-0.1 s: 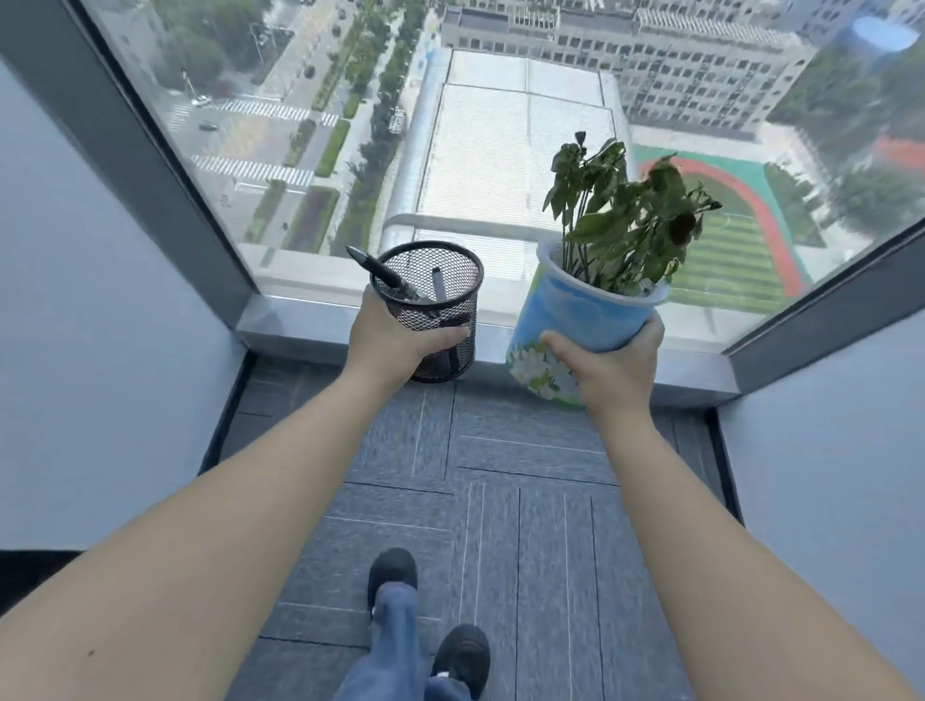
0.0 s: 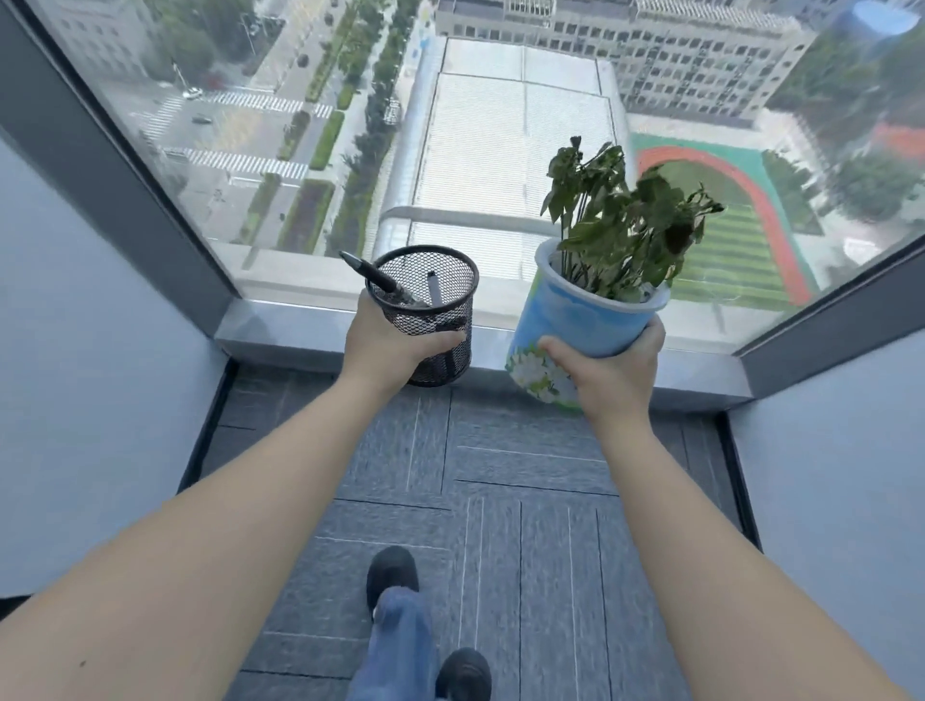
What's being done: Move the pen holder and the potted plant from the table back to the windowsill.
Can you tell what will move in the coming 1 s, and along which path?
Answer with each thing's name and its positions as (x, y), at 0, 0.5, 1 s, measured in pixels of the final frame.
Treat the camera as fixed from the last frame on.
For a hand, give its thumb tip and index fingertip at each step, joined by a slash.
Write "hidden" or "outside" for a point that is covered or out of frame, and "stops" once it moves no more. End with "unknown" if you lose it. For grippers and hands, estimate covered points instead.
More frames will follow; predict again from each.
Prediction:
black mesh pen holder with pens: (426, 311) (458, 317) (457, 334)
plant in blue pot: (596, 293) (538, 315) (523, 330)
left hand: (469, 336)/(411, 292) (480, 334)/(451, 307) (473, 351)/(449, 328)
right hand: (543, 336)/(621, 299) (512, 334)/(552, 318) (500, 347)/(536, 333)

